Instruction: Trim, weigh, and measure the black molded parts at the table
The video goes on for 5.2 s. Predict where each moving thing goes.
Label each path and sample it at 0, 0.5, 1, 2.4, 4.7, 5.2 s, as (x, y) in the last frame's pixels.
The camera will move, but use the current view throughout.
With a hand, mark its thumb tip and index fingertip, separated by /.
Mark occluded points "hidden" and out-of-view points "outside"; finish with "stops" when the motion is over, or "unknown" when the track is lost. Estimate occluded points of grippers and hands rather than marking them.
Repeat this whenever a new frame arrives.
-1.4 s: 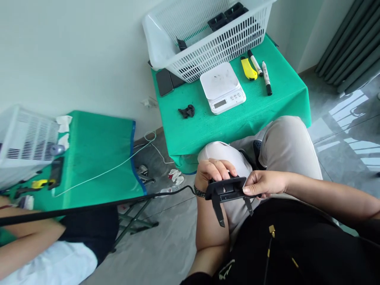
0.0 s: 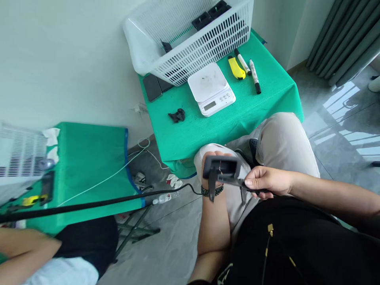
black molded plastic part: (220, 174) (216, 150) (225, 151) (225, 146) hidden outside
black caliper: (235, 183) (244, 150) (245, 153) (247, 149) (266, 78) (266, 78)
right hand: (244, 182)/(254, 194) (251, 159)/(242, 156) (249, 156)/(247, 160) (249, 154)/(261, 160) unknown

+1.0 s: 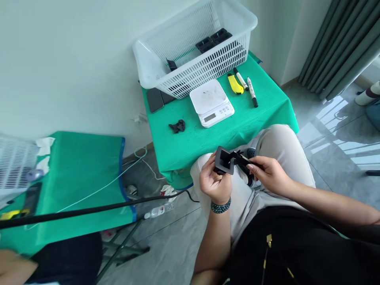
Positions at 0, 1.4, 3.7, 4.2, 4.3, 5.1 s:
black molded plastic part: (224, 161) (223, 156) hidden outside outside (185, 100)
black caliper: (243, 162) (245, 158) (262, 93) stops
left hand: (228, 162)/(216, 162) (224, 163)/(219, 154) unknown
right hand: (247, 166)/(246, 170) (247, 163)/(259, 169) unknown

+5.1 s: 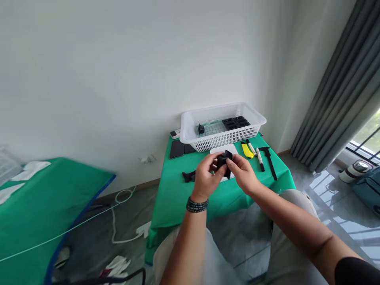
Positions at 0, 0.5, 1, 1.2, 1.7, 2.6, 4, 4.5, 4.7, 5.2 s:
black molded plastic part: (223, 162) (232, 166) (231, 164) (232, 166) (234, 176) (239, 163) (238, 179) (245, 159) (234, 162) (219, 164)
small black cloth: (189, 176) (192, 179) (226, 169) (227, 164) (229, 169) hidden (190, 162) (199, 163) stops
left hand: (226, 165)/(223, 155) (195, 181)/(192, 179) (234, 171)/(231, 176) (235, 168)/(234, 160) (227, 159)/(237, 160) (247, 173)/(250, 160) (184, 158)/(191, 158) (223, 158)/(216, 149) (239, 163)/(230, 156) (208, 155)/(218, 156)
right hand: (225, 163)/(226, 163) (235, 156)/(233, 158) (237, 156)/(227, 162) (238, 159)/(225, 168) (232, 161)/(233, 177) (242, 149)/(236, 159) (238, 164)/(240, 180) (252, 150)/(244, 158) (245, 155)/(239, 162) (257, 160)/(256, 145)

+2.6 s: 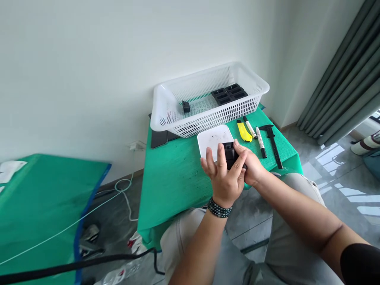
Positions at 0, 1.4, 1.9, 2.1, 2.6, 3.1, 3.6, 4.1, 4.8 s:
black molded plastic part: (232, 154) (230, 184) (240, 149) (224, 154) (206, 156) (208, 153) (218, 158) (218, 163) (219, 162)
small black cloth: hidden (166, 155) (182, 153) stops
white marker with black cap: (261, 142) (261, 142) (261, 142) (261, 142) (260, 139) (244, 156) (253, 145) (254, 157) (268, 148)
left hand: (243, 167)/(246, 150) (156, 152)/(167, 150) (208, 149)/(200, 136) (232, 154)/(220, 142) (187, 146)/(204, 144) (193, 145)/(204, 140) (200, 149)/(208, 144) (207, 150)/(215, 165) (202, 147)/(215, 149)
right hand: (234, 135)/(227, 149) (227, 165)/(234, 180) (249, 136)/(238, 147) (239, 146)/(232, 153) (258, 144)/(256, 123) (229, 157)/(226, 153) (240, 137)/(241, 139) (234, 150)/(241, 158) (251, 135)/(248, 135)

